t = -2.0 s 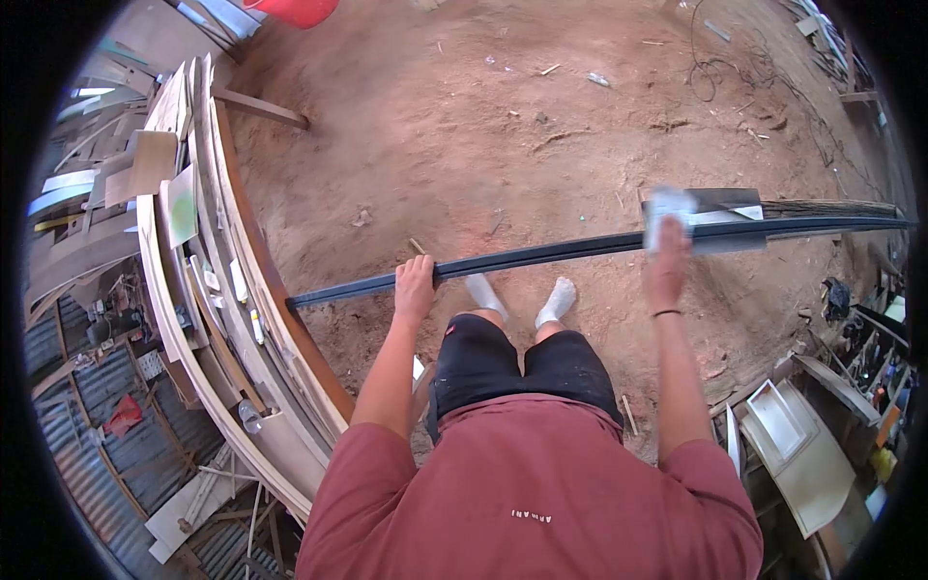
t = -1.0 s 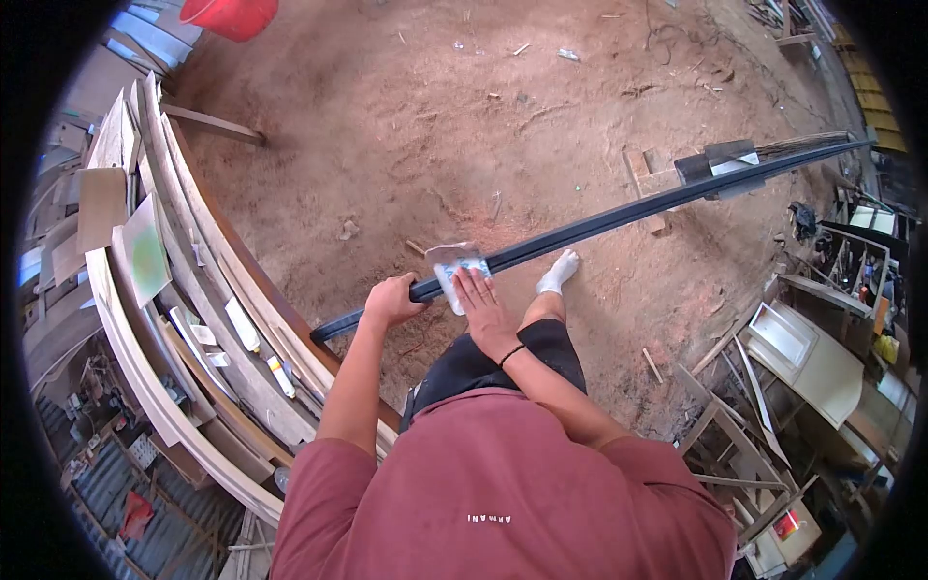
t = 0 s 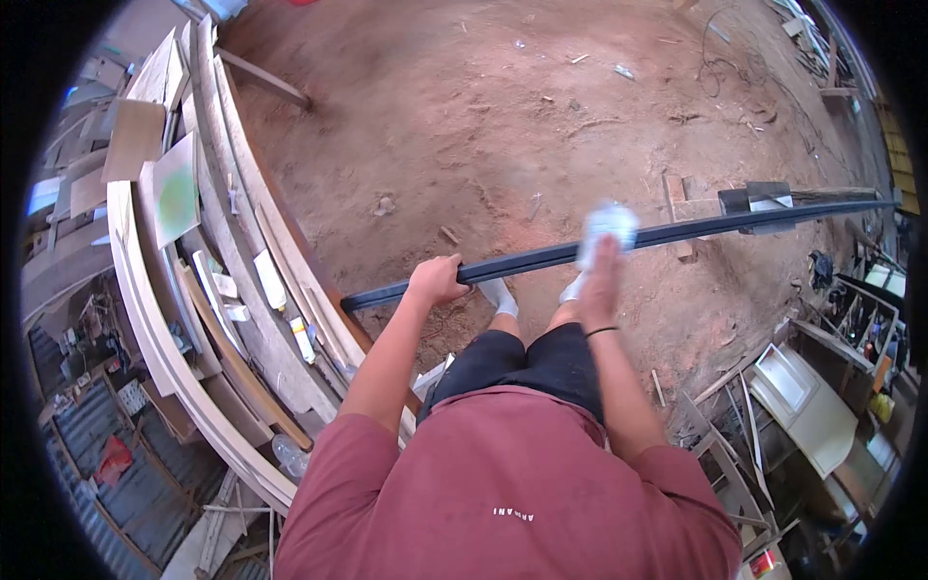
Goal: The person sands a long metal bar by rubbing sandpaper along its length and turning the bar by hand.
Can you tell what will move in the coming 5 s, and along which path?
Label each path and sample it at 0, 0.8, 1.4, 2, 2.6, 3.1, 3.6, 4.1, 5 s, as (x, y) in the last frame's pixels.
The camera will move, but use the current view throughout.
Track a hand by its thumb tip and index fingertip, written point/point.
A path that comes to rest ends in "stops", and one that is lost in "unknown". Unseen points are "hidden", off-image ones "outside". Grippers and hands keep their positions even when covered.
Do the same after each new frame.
long dark metal bar: (626, 239) (588, 253) (406, 277) (413, 265) (561, 249) (532, 250) (506, 251) (482, 257) (492, 259)
white and blue sandpaper sheet: (608, 233) (509, 219) (435, 285) (417, 293) (361, 303) (352, 306) (371, 297) (363, 290) (365, 291)
left hand: (465, 288)/(454, 273) (345, 338)/(376, 290) (390, 307)/(394, 278) (394, 302)/(400, 276) (395, 298)/(400, 273) (391, 305)/(400, 278) (395, 301)/(403, 274) stops
right hand: (595, 269)/(605, 236) (559, 240)/(520, 222) (476, 298)/(441, 283) (455, 309)/(420, 293) (396, 313)/(363, 301) (381, 322)/(347, 311) (391, 314)/(362, 309) (371, 313)/(343, 308) (375, 317)/(348, 310)

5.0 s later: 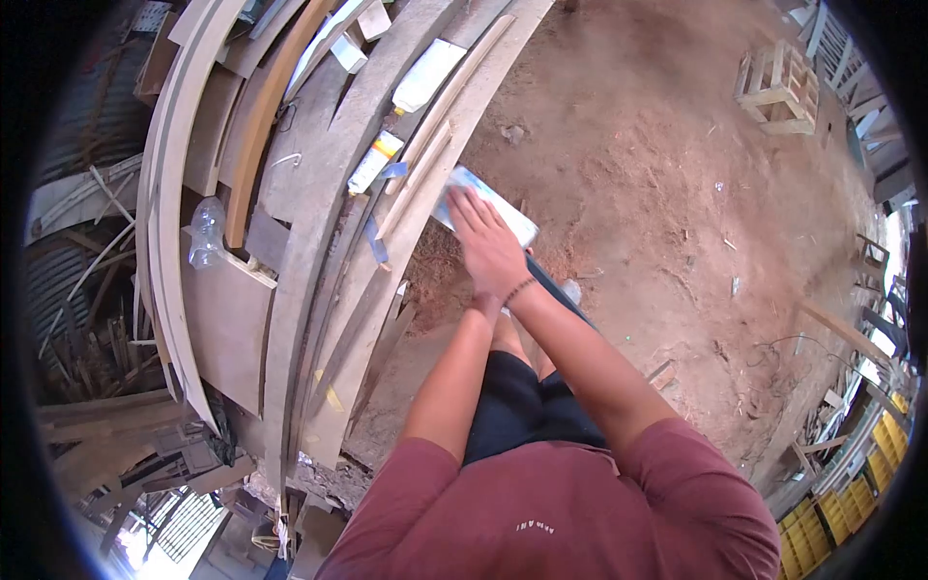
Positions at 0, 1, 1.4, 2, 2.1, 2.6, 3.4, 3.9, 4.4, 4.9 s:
long dark metal bar: (558, 293) (662, 423) (657, 417) (626, 378) (620, 370) (611, 361) (613, 359) (627, 372) (635, 389) (664, 420)
white and blue sandpaper sheet: (487, 209) (637, 386) (636, 383) (551, 285) (518, 240) (476, 225) (504, 234) (568, 288) (621, 364) (665, 418)
left hand: (479, 238)/(508, 228) (528, 298)/(513, 232) (544, 345)/(571, 298) (461, 226)/(481, 228) (455, 212)/(482, 204) (450, 222)/(476, 216) (439, 208)/(475, 200) (438, 198)/(482, 195) (442, 194)/(480, 193) (532, 313)/(572, 280)
right hand: (462, 237)/(449, 199) (607, 399)/(644, 378) (605, 404)/(643, 380) (520, 313)/(548, 275) (487, 271)/(515, 229) (449, 248)/(474, 201) (468, 262)/(484, 219) (528, 305)/(551, 269) (584, 372)/(616, 351) (636, 420)/(666, 408)

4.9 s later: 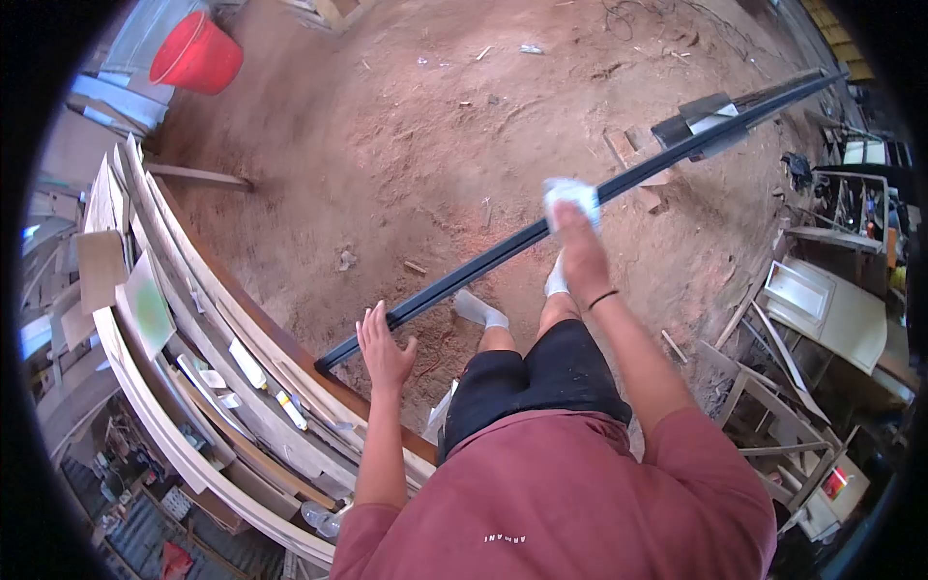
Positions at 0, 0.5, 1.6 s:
long dark metal bar: (587, 199) (627, 178) (687, 147)
white and blue sandpaper sheet: (571, 204) (613, 178) (745, 122)
left hand: (411, 337)/(381, 304) (485, 292)/(474, 243) (661, 207)/(667, 160)
right hand: (566, 242)/(555, 205) (607, 215)/(597, 182) (739, 149)/(737, 121)

